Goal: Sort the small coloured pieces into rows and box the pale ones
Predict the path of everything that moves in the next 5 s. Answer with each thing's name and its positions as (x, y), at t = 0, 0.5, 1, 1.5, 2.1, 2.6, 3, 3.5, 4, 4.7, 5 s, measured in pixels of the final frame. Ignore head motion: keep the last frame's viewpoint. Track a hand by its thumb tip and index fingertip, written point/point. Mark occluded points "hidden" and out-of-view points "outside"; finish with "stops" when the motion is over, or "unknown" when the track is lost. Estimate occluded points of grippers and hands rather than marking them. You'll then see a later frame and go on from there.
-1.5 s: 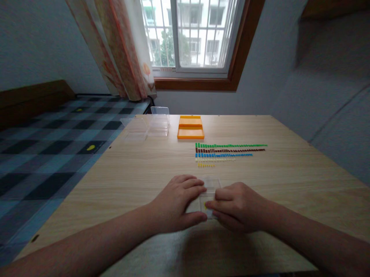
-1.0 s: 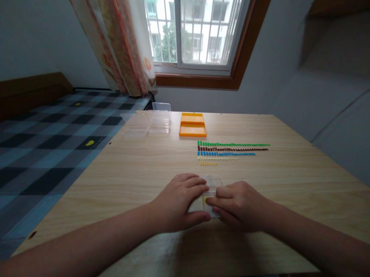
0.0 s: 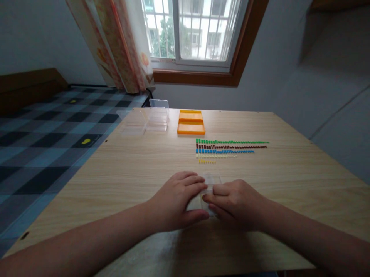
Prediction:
small yellow piece: (199, 162) (199, 162) (198, 162) (198, 163) (198, 165) (200, 167) (207, 200) (208, 204) (204, 199) stops
right hand: (212, 203)/(210, 205) (221, 191)/(212, 189) (201, 162)/(198, 164) (201, 165)/(198, 168) (199, 167)/(198, 169) (202, 167)/(202, 169) (212, 204)/(212, 208) (216, 205)/(214, 210) (211, 202)/(211, 206) (212, 200)/(215, 207) (211, 200)/(215, 207)

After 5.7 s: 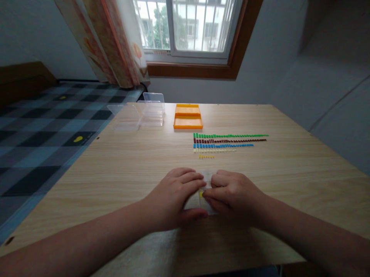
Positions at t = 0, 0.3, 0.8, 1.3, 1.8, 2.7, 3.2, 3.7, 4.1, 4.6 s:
right hand: (209, 195)/(215, 203) (210, 196)/(214, 202) (211, 196)/(210, 203) (212, 207)/(212, 213) (212, 206)/(212, 211) (214, 198)/(213, 203) stops

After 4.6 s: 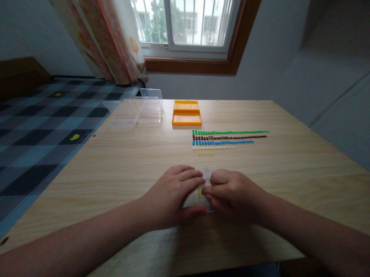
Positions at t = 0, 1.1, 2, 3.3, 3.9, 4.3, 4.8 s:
small yellow piece: (199, 154) (199, 154) (200, 158) (204, 162) (213, 193) (207, 199) (205, 197)
right hand: (212, 195)/(212, 200) (223, 154)/(214, 151) (207, 159)/(201, 161) (207, 161)/(205, 162) (219, 194)/(216, 192) (214, 199)/(208, 197) (215, 199)/(209, 200)

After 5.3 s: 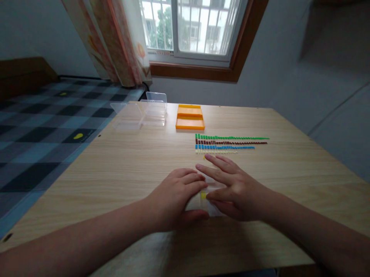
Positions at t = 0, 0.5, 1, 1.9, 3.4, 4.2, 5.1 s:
small yellow piece: (204, 158) (204, 158) (204, 158) (206, 161) (208, 198) (210, 201) (207, 196)
right hand: (215, 200)/(210, 201) (214, 199)/(212, 199) (227, 163)/(220, 163) (214, 162)/(207, 162) (214, 197)/(210, 200) (223, 203)/(215, 205) (218, 200)/(211, 199)

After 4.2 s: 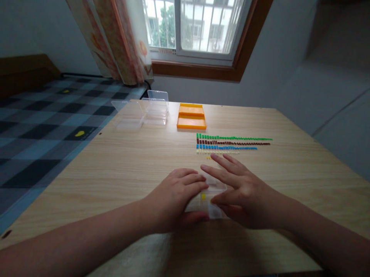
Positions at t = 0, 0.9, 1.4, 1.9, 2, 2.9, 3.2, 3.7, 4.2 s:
small yellow piece: (208, 158) (208, 158) hidden hidden hidden (207, 158) (208, 161) (212, 166) (216, 198)
right hand: (224, 205)/(216, 206) (218, 201)/(211, 200) (216, 198)/(210, 197) (216, 196)/(211, 197) (217, 196)/(211, 198) (216, 161)/(207, 158) (217, 162)/(208, 161) (215, 164)/(211, 165) (226, 194)/(221, 197)

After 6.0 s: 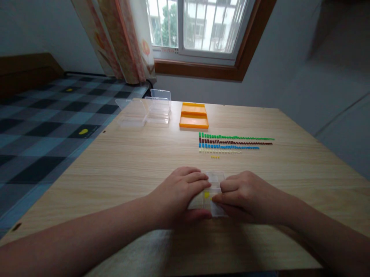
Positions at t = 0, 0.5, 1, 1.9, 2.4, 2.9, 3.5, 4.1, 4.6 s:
pair of small yellow pieces: (219, 158) (219, 158) (219, 158) (219, 158) (219, 158) (219, 158) (219, 158) (217, 158) (226, 174)
right hand: (222, 203)/(218, 206) (223, 205)/(218, 205) (222, 203)/(216, 204) (220, 200)/(217, 204) (221, 203)/(217, 208) (220, 203)/(218, 209) (227, 155)/(220, 154) (219, 157)/(216, 159) (227, 173)/(225, 178)

